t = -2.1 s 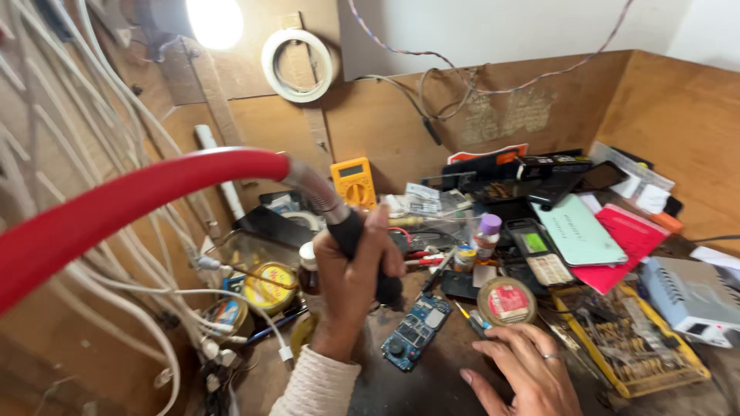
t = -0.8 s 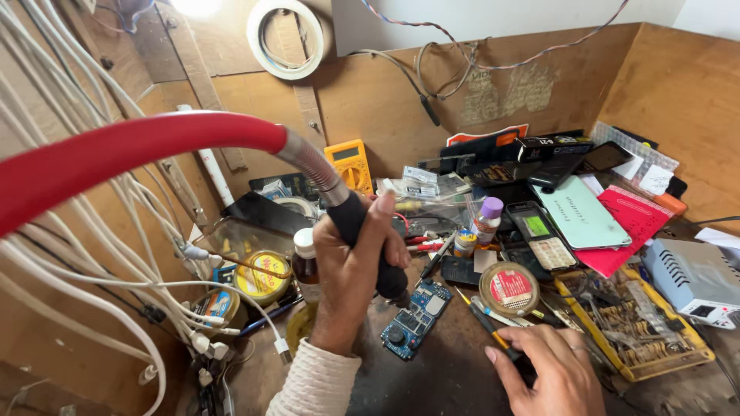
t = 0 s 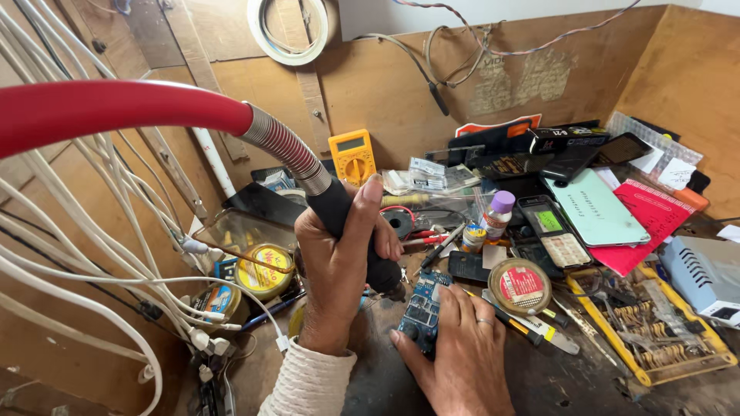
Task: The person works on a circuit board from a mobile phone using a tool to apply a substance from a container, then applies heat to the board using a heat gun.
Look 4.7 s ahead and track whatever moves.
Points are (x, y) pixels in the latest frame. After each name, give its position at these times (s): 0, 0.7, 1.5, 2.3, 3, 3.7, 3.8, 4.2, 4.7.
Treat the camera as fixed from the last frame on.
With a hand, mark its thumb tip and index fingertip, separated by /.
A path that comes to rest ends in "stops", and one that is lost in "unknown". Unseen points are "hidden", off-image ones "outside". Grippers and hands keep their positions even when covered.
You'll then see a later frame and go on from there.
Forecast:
heat gun with black handle and red hose: (333, 206) (350, 214) (365, 221) (372, 218) (402, 214) (388, 208) (390, 207) (400, 213) (389, 219)
left hand: (374, 188)/(382, 219) (389, 191)/(388, 211) (402, 201)/(408, 225) (415, 195)/(414, 234) (446, 207)/(435, 242) (430, 193)/(425, 224) (435, 191)/(431, 228) (448, 197)/(436, 235) (437, 201)/(430, 239)
right hand: (398, 337)/(444, 280) (478, 343)/(500, 312) (475, 337)/(482, 333) (468, 351)/(476, 342) (468, 350)/(477, 343) (465, 349)/(474, 341) (464, 348)/(471, 341) (462, 348)/(480, 320) (453, 350)/(479, 310)

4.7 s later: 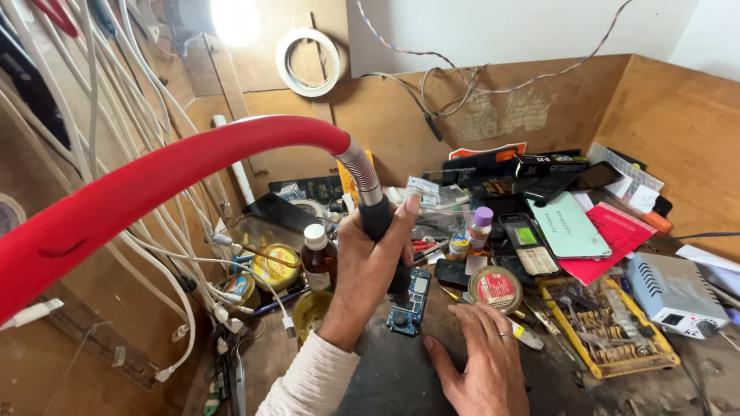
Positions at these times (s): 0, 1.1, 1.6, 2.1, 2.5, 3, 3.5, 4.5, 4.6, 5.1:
heat gun with black handle and red hose: (376, 217) (375, 217) (378, 219) (372, 219) (365, 223) (366, 231) (369, 232) (380, 205) (373, 210) (385, 212)
left hand: (412, 203)/(408, 234) (411, 207)/(412, 230) (412, 205)/(405, 229) (407, 203)/(409, 231) (400, 210)/(396, 237) (398, 218)/(395, 243) (405, 219)/(400, 253) (410, 187)/(409, 217) (406, 195)/(409, 219) (415, 197)/(415, 223)
right hand: (432, 338)/(455, 304) (429, 342)/(453, 309) (440, 337)/(452, 305) (420, 281)/(434, 241) (419, 290)/(426, 262) (423, 307)/(428, 285) (433, 299)/(439, 290) (447, 287)/(448, 279) stops

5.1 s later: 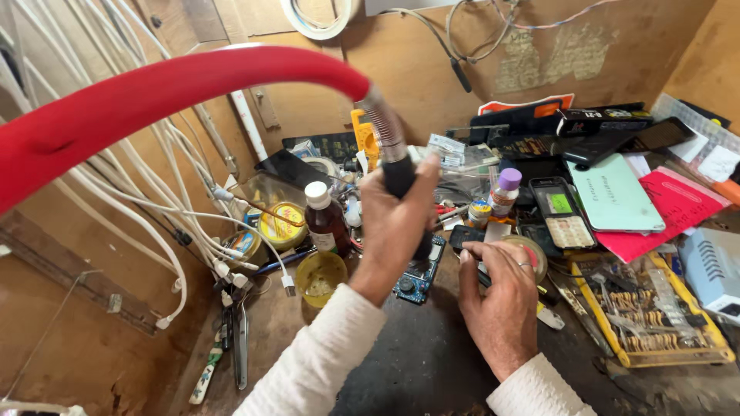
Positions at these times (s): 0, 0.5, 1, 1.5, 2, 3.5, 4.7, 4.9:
heat gun with black handle and red hose: (399, 176) (397, 161) (372, 171) (376, 181) (380, 176) (374, 180) (393, 179) (391, 184)
left hand: (434, 159)/(432, 188) (432, 146)/(430, 181) (408, 150)/(407, 184) (414, 157)/(419, 188) (416, 156)/(415, 195) (412, 154)/(419, 183) (433, 162)/(428, 195) (427, 165)/(428, 197)
right hand: (467, 257)/(469, 249) (465, 257)/(469, 250) (462, 259)/(465, 251) (456, 262)/(479, 223) (459, 259)/(476, 231) (465, 257)/(484, 234) (465, 253)/(474, 253) (462, 256)/(470, 255)

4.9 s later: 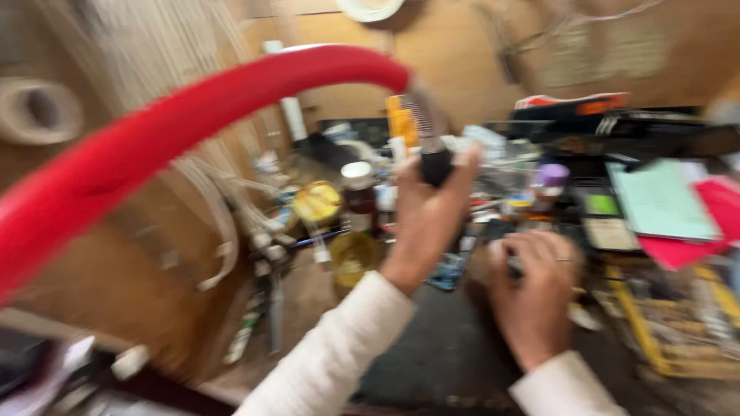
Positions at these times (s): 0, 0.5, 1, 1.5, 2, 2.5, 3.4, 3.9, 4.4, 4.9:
heat gun with black handle and red hose: (436, 166) (434, 167) (432, 145) (443, 146) (434, 157) (446, 158) (435, 153) (419, 156) (434, 161) (440, 153)
left hand: (475, 149)/(472, 181) (472, 151)/(466, 187) (470, 134)/(465, 168) (476, 135)/(473, 168) (474, 145)/(469, 174) (481, 146)/(477, 174) (471, 143)/(466, 171) (460, 143)/(458, 171) (471, 147)/(468, 172) (475, 139)/(476, 163)

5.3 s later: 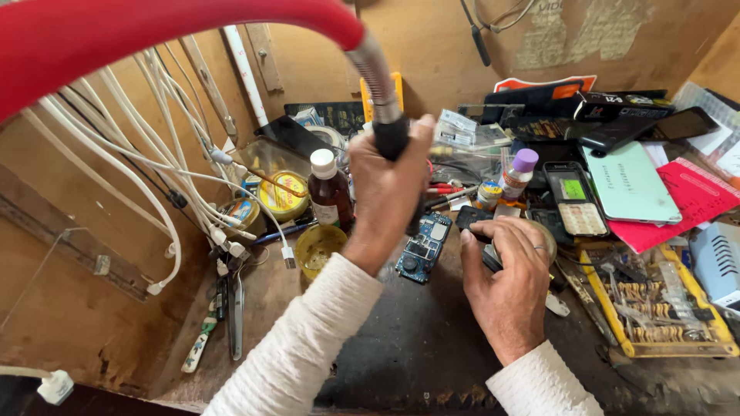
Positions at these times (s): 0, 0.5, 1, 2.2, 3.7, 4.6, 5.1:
heat gun with black handle and red hose: (391, 136) (382, 145) (400, 137) (393, 127) (402, 139) stops
left hand: (427, 120)/(423, 152) (427, 124)/(427, 161) (439, 124)/(432, 164) (431, 113)/(427, 148) (440, 125)/(440, 153) stops

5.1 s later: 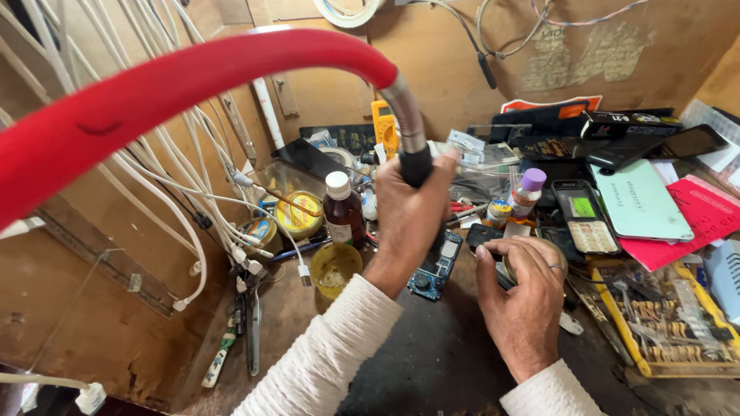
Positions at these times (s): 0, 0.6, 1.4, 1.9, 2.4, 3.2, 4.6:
heat gun with black handle and red hose: (416, 166) (411, 156) (410, 156) (409, 157) (413, 154) (405, 152) (404, 160)
left hand: (452, 153)/(446, 180) (446, 140)/(442, 169) (444, 142)/(444, 168) (447, 141)/(446, 172) (448, 140)/(447, 169) (445, 138)/(445, 168) (444, 145)/(444, 168)

